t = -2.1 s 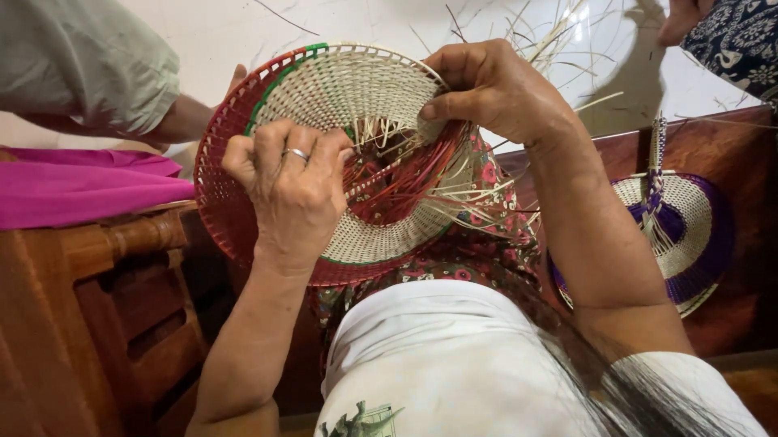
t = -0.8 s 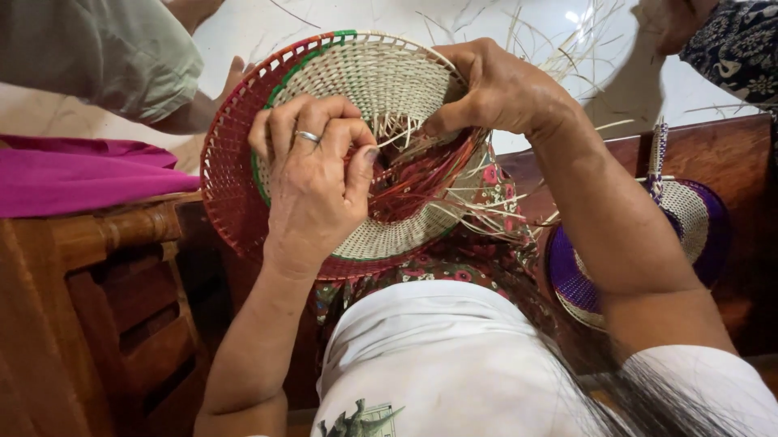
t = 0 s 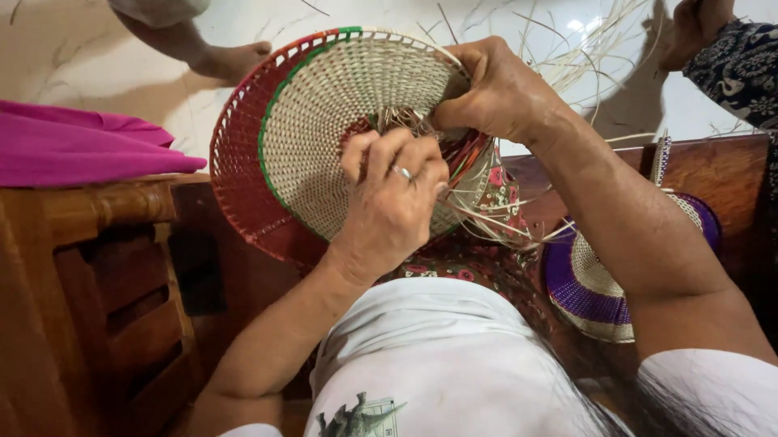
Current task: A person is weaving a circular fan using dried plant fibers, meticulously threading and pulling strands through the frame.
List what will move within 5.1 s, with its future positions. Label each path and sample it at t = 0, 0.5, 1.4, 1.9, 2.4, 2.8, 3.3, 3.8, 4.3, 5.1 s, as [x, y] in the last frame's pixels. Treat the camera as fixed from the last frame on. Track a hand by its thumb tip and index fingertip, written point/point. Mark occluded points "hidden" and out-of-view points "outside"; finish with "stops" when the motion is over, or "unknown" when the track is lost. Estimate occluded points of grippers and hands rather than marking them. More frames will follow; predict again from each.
red, green and cream woven fan with loose strands: [356, 151] [347, 155] [368, 147] [352, 140] [345, 152] [333, 149] [349, 132] [376, 161] [359, 181] [370, 176]
left hand: [438, 170]/[438, 178] [371, 124]/[375, 132] [317, 41]/[306, 27] [213, 109]/[218, 93] [213, 153]/[211, 135] [221, 147]/[206, 129] [418, 158]/[361, 95] [394, 116]/[390, 106] [376, 102]/[377, 119] [429, 168]/[399, 112]
right hand: [427, 116]/[430, 110] [426, 123]/[442, 115] [450, 105]/[437, 76] [462, 275]/[446, 262] [317, 133]/[352, 57] [367, 95]/[364, 114] [347, 144]/[340, 139] [291, 116]/[298, 103] [382, 194]/[412, 175] [362, 136]/[379, 132]

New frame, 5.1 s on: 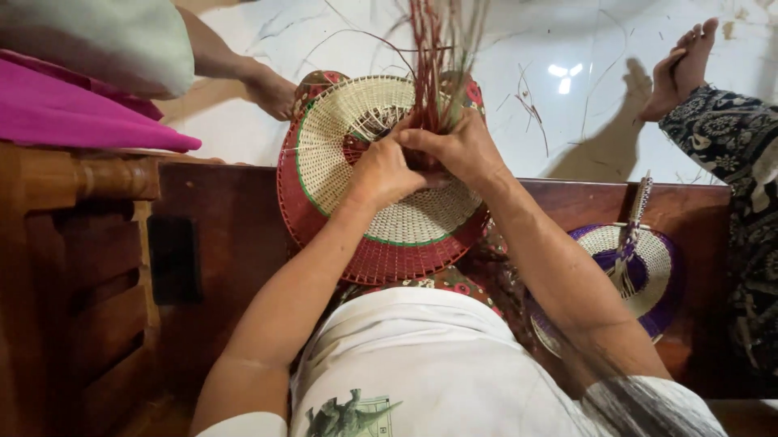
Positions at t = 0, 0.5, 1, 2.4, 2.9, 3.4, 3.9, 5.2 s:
left hand: [443, 179]/[418, 122] [460, 156]/[445, 154] [430, 150]/[425, 150] [385, 190]/[387, 183] [386, 177]/[381, 167] [369, 132]/[383, 162] [397, 209]/[385, 182] [400, 190]/[390, 171]
right hand: [386, 139]/[402, 137] [393, 89]/[417, 88] unknown

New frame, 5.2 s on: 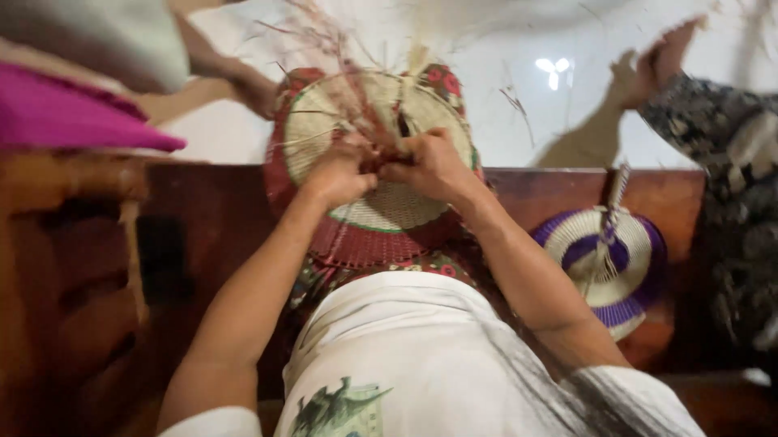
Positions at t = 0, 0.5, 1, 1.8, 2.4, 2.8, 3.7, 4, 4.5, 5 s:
left hand: [384, 181]/[375, 163] [337, 152]/[347, 157] [389, 179]/[381, 146] [386, 181]/[383, 169] [392, 184]/[378, 160] [393, 169]/[391, 164] [394, 187]/[388, 167] [391, 174]/[388, 166] [393, 168]/[398, 161] [366, 134]/[390, 139]
right hand: [379, 172]/[393, 170] [387, 184]/[398, 174] [384, 155]/[409, 152] [393, 168]/[402, 170] [402, 159]/[414, 166] [397, 185]/[416, 173] [398, 158]/[415, 160] [403, 188]/[414, 176] [442, 182]/[426, 171] [388, 169]/[415, 173]

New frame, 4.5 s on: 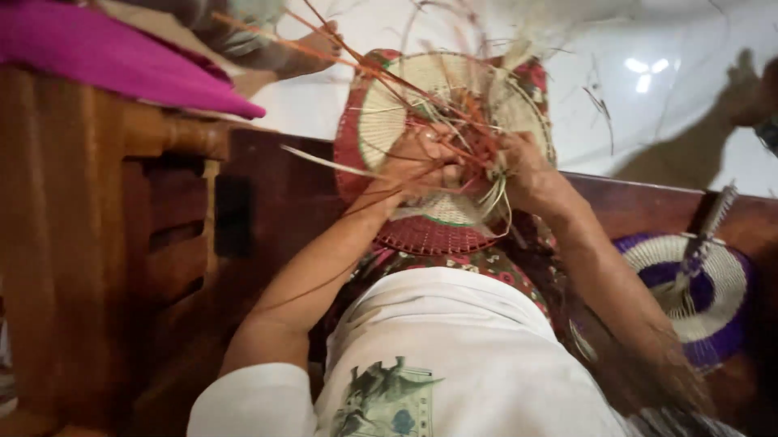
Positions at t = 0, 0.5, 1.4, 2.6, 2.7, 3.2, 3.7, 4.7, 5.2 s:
red, green and cream woven fan with loose strands: [438, 152] [420, 140] [421, 141] [426, 142] [427, 142] [430, 142] [430, 136] [421, 135] [413, 137]
left hand: [445, 153]/[451, 146] [421, 116]/[445, 123] [439, 168]/[435, 154] [445, 156]/[434, 142] [449, 154]/[438, 143] [442, 161]/[449, 146] [448, 164]/[456, 121] [412, 117]/[432, 131] [400, 115]/[430, 122]
right hand: [497, 171]/[480, 159] [441, 154]/[469, 160] [456, 167]/[472, 173] [446, 178]/[462, 177] [447, 177]/[462, 176] [455, 169]/[466, 163] [455, 186]/[461, 179] [454, 164]/[469, 162] [439, 180]/[457, 169]

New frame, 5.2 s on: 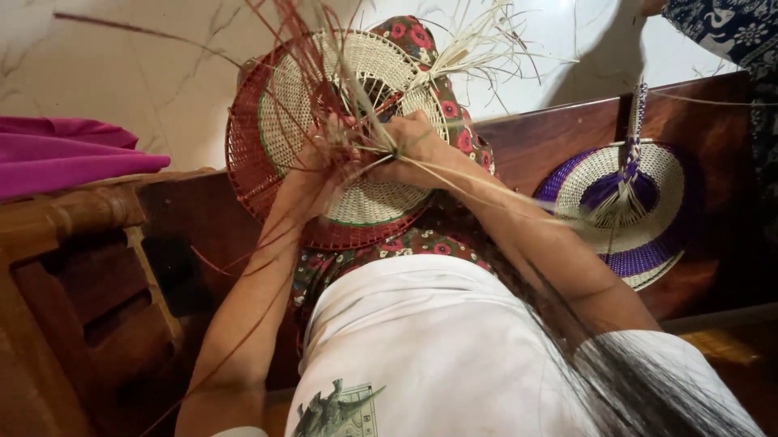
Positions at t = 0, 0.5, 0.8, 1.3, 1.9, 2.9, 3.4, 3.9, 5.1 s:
red, green and cream woven fan with loose strands: [336, 140] [336, 138] [337, 129] [342, 131] [338, 129] [339, 126] [337, 124] [337, 122] [347, 125]
left hand: [316, 120]/[347, 120] [340, 135]/[352, 117] [366, 173]/[360, 125] [345, 156]/[352, 120] [366, 181]/[363, 167] [375, 184]/[364, 170] [357, 164]/[357, 155] [377, 176]/[366, 169] [368, 175]/[364, 165]
right hand: [375, 174]/[390, 159] [376, 153]/[381, 149] [347, 185]/[389, 166] [345, 188]/[375, 173] [362, 162]/[377, 152] [397, 146]/[390, 144] [375, 166]/[388, 167] [406, 131]/[375, 145] [384, 193]/[368, 164]

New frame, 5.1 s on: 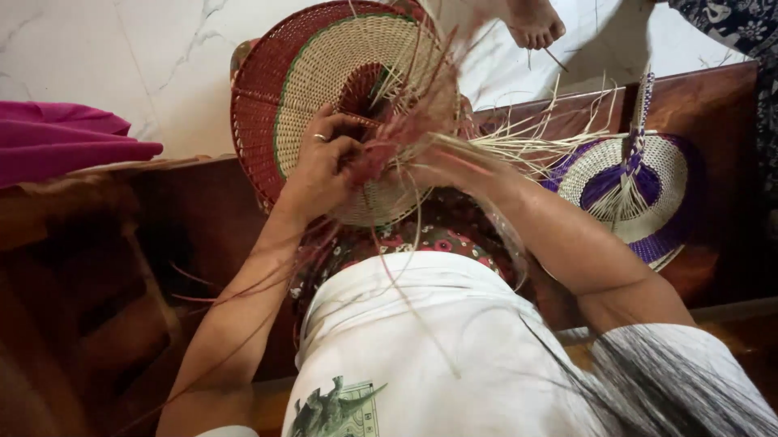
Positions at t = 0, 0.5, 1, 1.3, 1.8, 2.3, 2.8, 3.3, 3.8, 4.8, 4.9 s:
red, green and cream woven fan with loose strands: [343, 115] [341, 116] [339, 116] [338, 116] [338, 113] [337, 112] [337, 112] [336, 110] [331, 108] stops
left hand: [364, 167]/[360, 156] [375, 177]/[363, 168] [368, 165]/[357, 155] [370, 173]/[366, 161] [374, 171]/[363, 161] [372, 168]/[361, 156] [364, 167]/[362, 159] [376, 163]/[367, 151] [374, 160]/[367, 153] [349, 173]/[358, 151] [353, 169]/[357, 159]
right hand: [381, 185]/[364, 156] [385, 142]/[369, 134] [381, 136]/[385, 148] [378, 162]/[355, 143] [383, 163]/[377, 151] [399, 179]/[391, 168] [384, 156]/[383, 154] [381, 162]/[378, 156] [373, 164]/[372, 144] [363, 162]/[383, 165] [355, 143]/[364, 144]

